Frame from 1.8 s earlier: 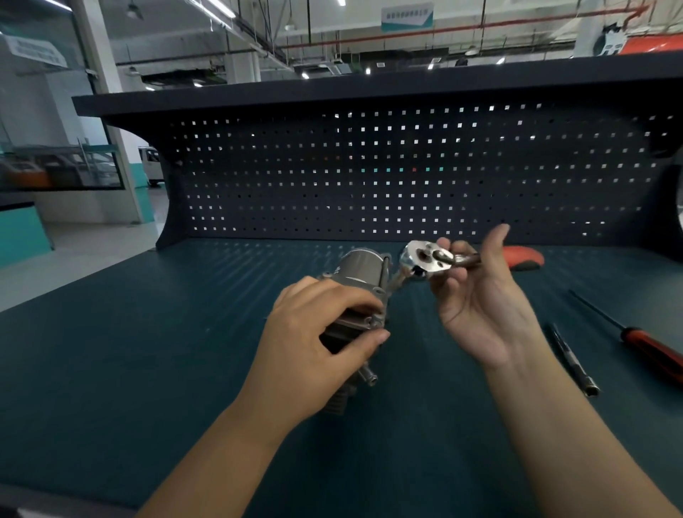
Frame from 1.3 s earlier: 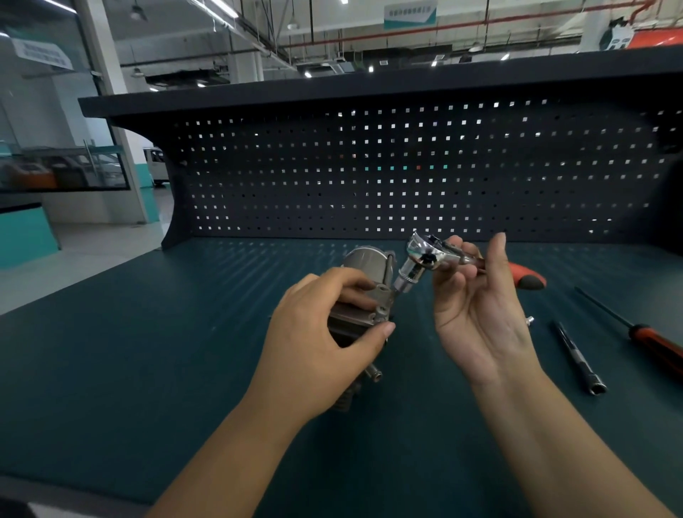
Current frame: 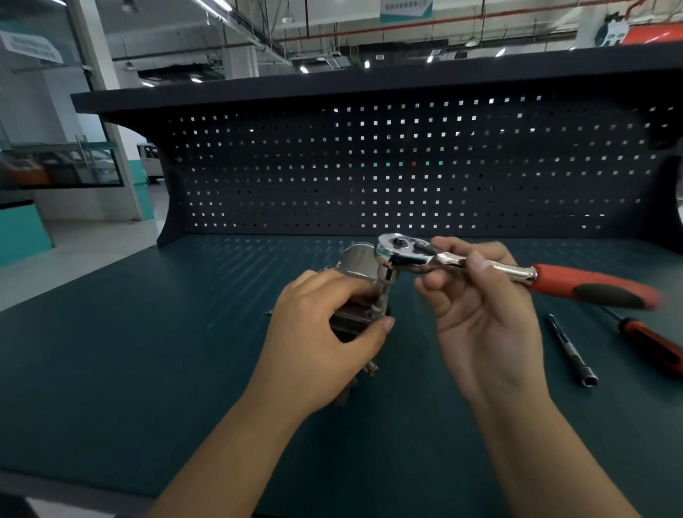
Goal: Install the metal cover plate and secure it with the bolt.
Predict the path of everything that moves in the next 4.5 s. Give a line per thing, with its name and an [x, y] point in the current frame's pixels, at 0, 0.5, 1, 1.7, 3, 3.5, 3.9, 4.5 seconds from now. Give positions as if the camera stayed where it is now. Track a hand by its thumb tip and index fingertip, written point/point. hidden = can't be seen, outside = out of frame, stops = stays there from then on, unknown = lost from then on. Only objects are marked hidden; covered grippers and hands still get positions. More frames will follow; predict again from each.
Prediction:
ratchet wrench with red and black handle: [518, 274] [530, 351] [443, 360] [472, 248] [574, 306] [488, 281] [498, 287] [484, 283]
gray metal compressor assembly with cover plate: [352, 320] [354, 342] [351, 344] [348, 344] [358, 345] [335, 342] [351, 331] [337, 336]
left hand: [396, 314]/[384, 294] [369, 271]/[392, 265] [380, 277]/[367, 281] [404, 272]/[373, 290] [423, 288]/[372, 302] [390, 253]/[329, 306] [379, 276]/[351, 273] [367, 254]/[375, 265]
right hand: [464, 253]/[460, 255] [432, 278]/[448, 272] [386, 296]/[398, 294] [456, 222]/[438, 233] [517, 261]/[502, 274] [453, 249]/[438, 255] [451, 250]/[445, 264] [444, 250]/[427, 260]

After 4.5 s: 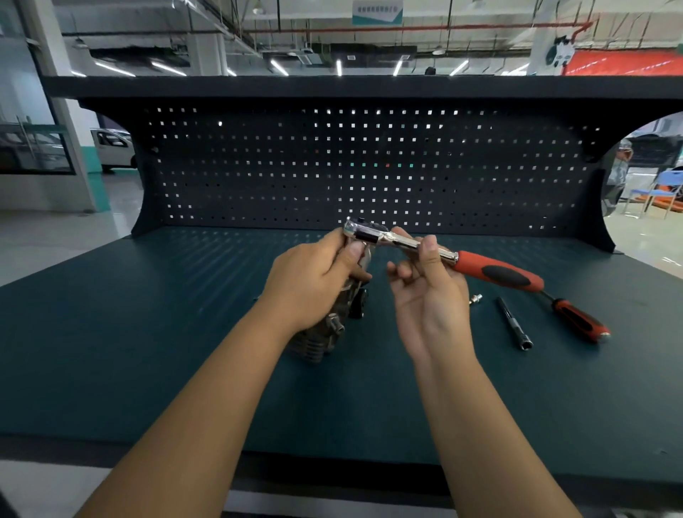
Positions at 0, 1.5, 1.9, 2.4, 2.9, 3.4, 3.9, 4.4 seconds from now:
ratchet wrench with red and black handle: [448, 258] [421, 236] [383, 292] [417, 235] [380, 297] [406, 228] [408, 291] [370, 277]
left hand: [360, 237]/[363, 248] [358, 242]/[355, 264] [353, 252]/[344, 271] [363, 246]/[357, 268] [342, 256]/[336, 272] [364, 246]/[358, 271] [363, 238]/[346, 272] [340, 245]/[334, 275]
right hand: [419, 235]/[408, 240] [410, 225]/[394, 218] [359, 265]/[364, 246] [402, 223]/[390, 220] [346, 265]/[354, 252] [391, 224]/[377, 215] [412, 292]/[408, 262] [341, 284]/[387, 249]

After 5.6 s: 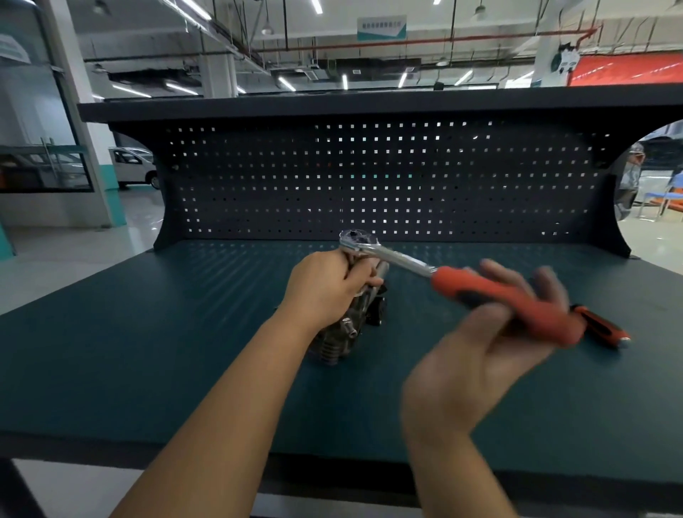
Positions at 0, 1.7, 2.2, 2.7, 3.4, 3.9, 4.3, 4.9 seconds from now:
ratchet wrench with red and black handle: [441, 278] [356, 304] [442, 253] [396, 297] [421, 268] [483, 282] [458, 265] [432, 247]
left hand: [364, 255]/[363, 286] [363, 250]/[359, 273] [364, 247]/[368, 273] [367, 300]/[358, 270] [374, 278]/[345, 270] [418, 269]/[358, 280] [390, 252]/[392, 261] [394, 258]/[387, 278]
right hand: [507, 289]/[531, 263] [320, 366]/[336, 334] [501, 273]/[483, 260] [399, 318]/[419, 302] [465, 292]/[485, 275] [537, 294]/[541, 289] unknown

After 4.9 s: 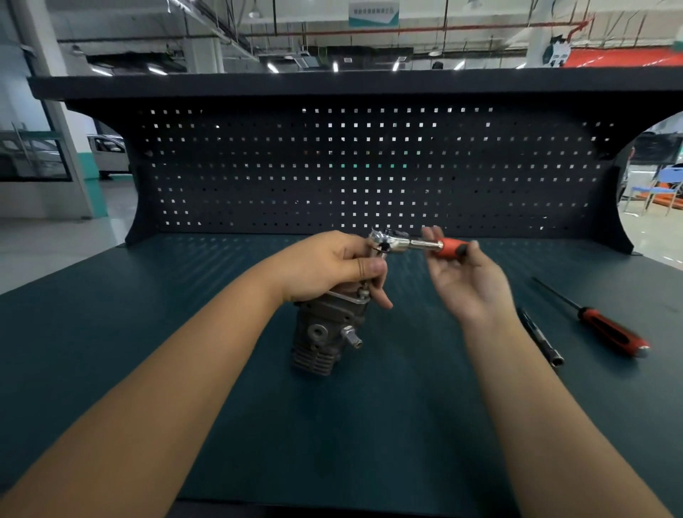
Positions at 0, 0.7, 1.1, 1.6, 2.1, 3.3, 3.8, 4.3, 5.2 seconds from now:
ratchet wrench with red and black handle: [433, 246] [379, 346] [474, 267] [465, 252] [382, 335] [450, 301] [473, 267] [448, 289] [477, 269]
left hand: [393, 262]/[383, 284] [392, 272]/[386, 286] [371, 251]/[371, 267] [373, 254]/[373, 272] [394, 261]/[387, 282] [379, 263]/[376, 286] [384, 255]/[375, 280] [377, 257]/[371, 295] [379, 253]/[369, 288]
right hand: [466, 239]/[442, 232] [329, 386]/[355, 345] [535, 269]/[522, 261] [519, 247]/[502, 240] [363, 365]/[405, 349] [451, 294]/[488, 286] [481, 264]/[477, 261] [424, 282]/[462, 277] [464, 237]/[483, 245]

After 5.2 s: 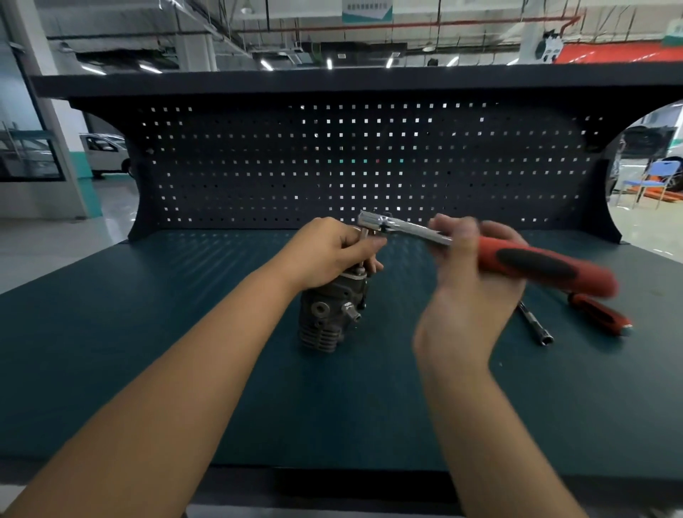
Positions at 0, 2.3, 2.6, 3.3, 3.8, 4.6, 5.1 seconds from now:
ratchet wrench with red and black handle: [473, 249] hidden [444, 298] [480, 224] [484, 252] [468, 235] [449, 236]
left hand: [382, 239]/[373, 271] [383, 240]/[369, 268] [373, 244]/[369, 269] [385, 240]/[360, 272] [373, 220]/[378, 259] [369, 218]/[374, 262] [377, 225]/[361, 258]

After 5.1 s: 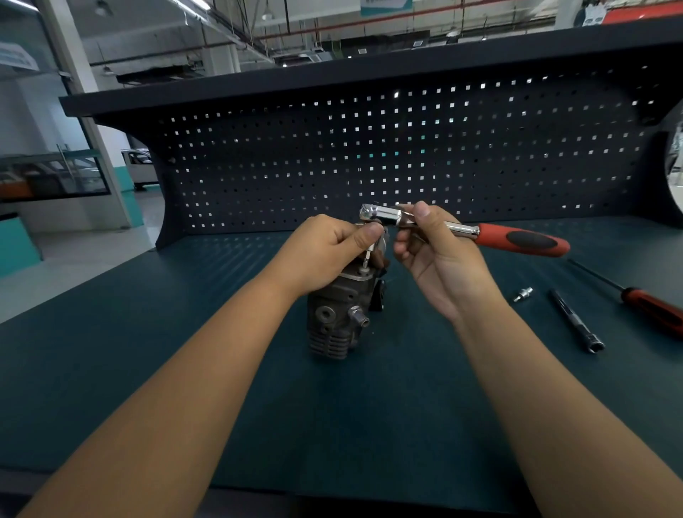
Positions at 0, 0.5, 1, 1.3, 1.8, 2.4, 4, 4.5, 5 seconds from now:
ratchet wrench with red and black handle: [470, 232] [444, 220] [424, 217] [422, 209] [492, 241] [395, 290] hidden [453, 225] [447, 237]
left hand: [383, 223]/[372, 259] [387, 242]/[382, 264] [394, 254]/[390, 267] [384, 225]/[382, 264] [386, 237]/[387, 261] [389, 248]/[390, 260] [390, 249]/[386, 269] [387, 240]/[379, 264] [386, 242]/[380, 262]
right hand: [414, 206]/[398, 210] [429, 183]/[375, 202] [451, 184]/[432, 197] [445, 186]/[443, 186] [532, 217]/[555, 220] [345, 290]/[409, 303] unknown

